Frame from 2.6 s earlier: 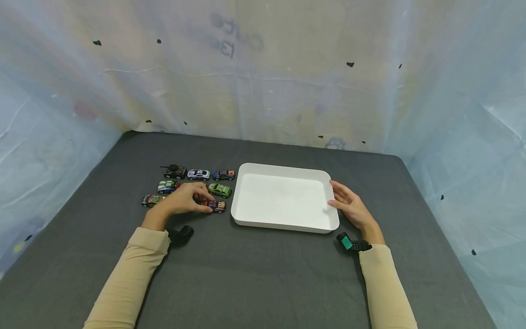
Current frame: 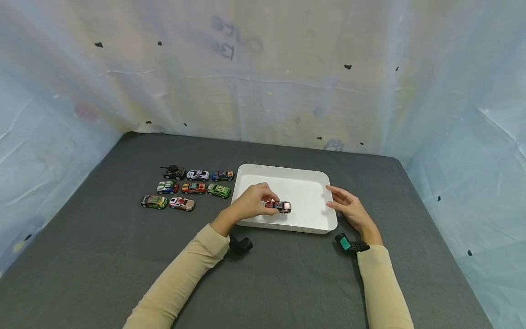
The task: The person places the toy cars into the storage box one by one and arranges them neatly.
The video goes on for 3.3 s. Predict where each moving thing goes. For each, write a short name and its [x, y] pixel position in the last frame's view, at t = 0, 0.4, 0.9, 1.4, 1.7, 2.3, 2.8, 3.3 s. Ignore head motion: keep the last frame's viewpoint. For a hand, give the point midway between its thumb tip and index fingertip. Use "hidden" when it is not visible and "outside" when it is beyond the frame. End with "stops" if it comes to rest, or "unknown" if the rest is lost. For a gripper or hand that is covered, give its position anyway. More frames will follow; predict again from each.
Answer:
red, black and orange toy car: [279, 207] [293, 215] [303, 219] [309, 221] stops
left hand: [276, 209] [289, 216] [300, 221] [306, 223] [308, 222] [306, 217] [297, 208] [274, 198]

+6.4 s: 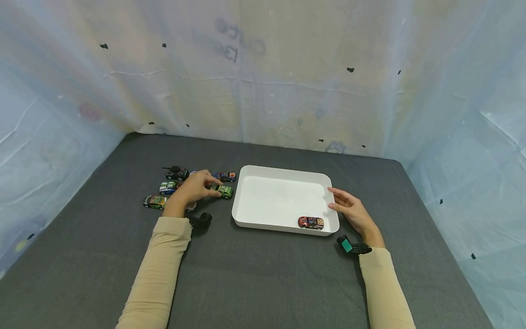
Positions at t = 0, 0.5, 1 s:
light green toy car: [221, 190] [222, 185] [226, 179]
left hand: [218, 191] [218, 186] [222, 180]

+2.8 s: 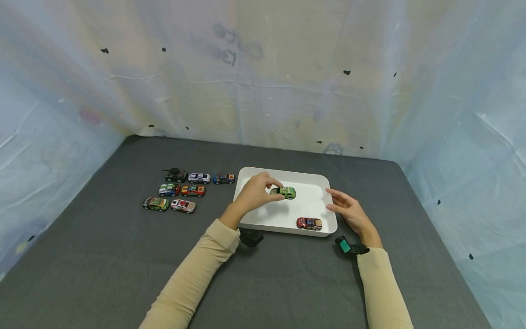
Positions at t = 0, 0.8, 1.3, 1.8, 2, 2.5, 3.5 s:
light green toy car: [284, 193] [304, 201] [309, 203] stops
left hand: [281, 194] [302, 203] [307, 203] [307, 206] [307, 206] [308, 201] [288, 187]

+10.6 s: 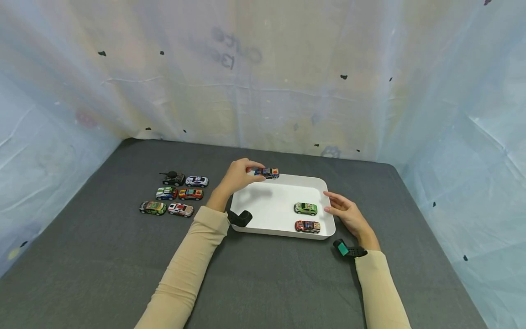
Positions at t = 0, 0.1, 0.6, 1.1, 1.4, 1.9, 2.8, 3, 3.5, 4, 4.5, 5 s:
blue and orange toy car: [267, 173] [270, 173] [285, 175] [293, 177] [297, 177] [302, 184] [302, 190] stops
left hand: [262, 173] [266, 173] [280, 175] [290, 177] [293, 178] [299, 184] [299, 190] [299, 191] [299, 192] [301, 188] [305, 177] [296, 178]

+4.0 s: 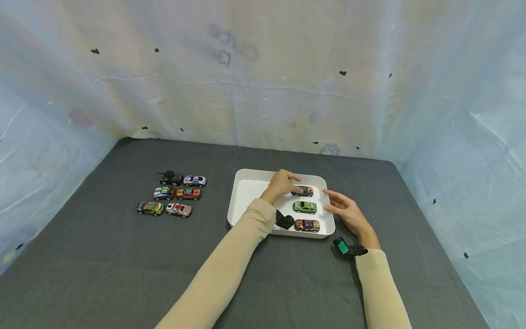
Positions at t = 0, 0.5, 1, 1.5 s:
left hand: [300, 186] [304, 175] [295, 176] [281, 184]

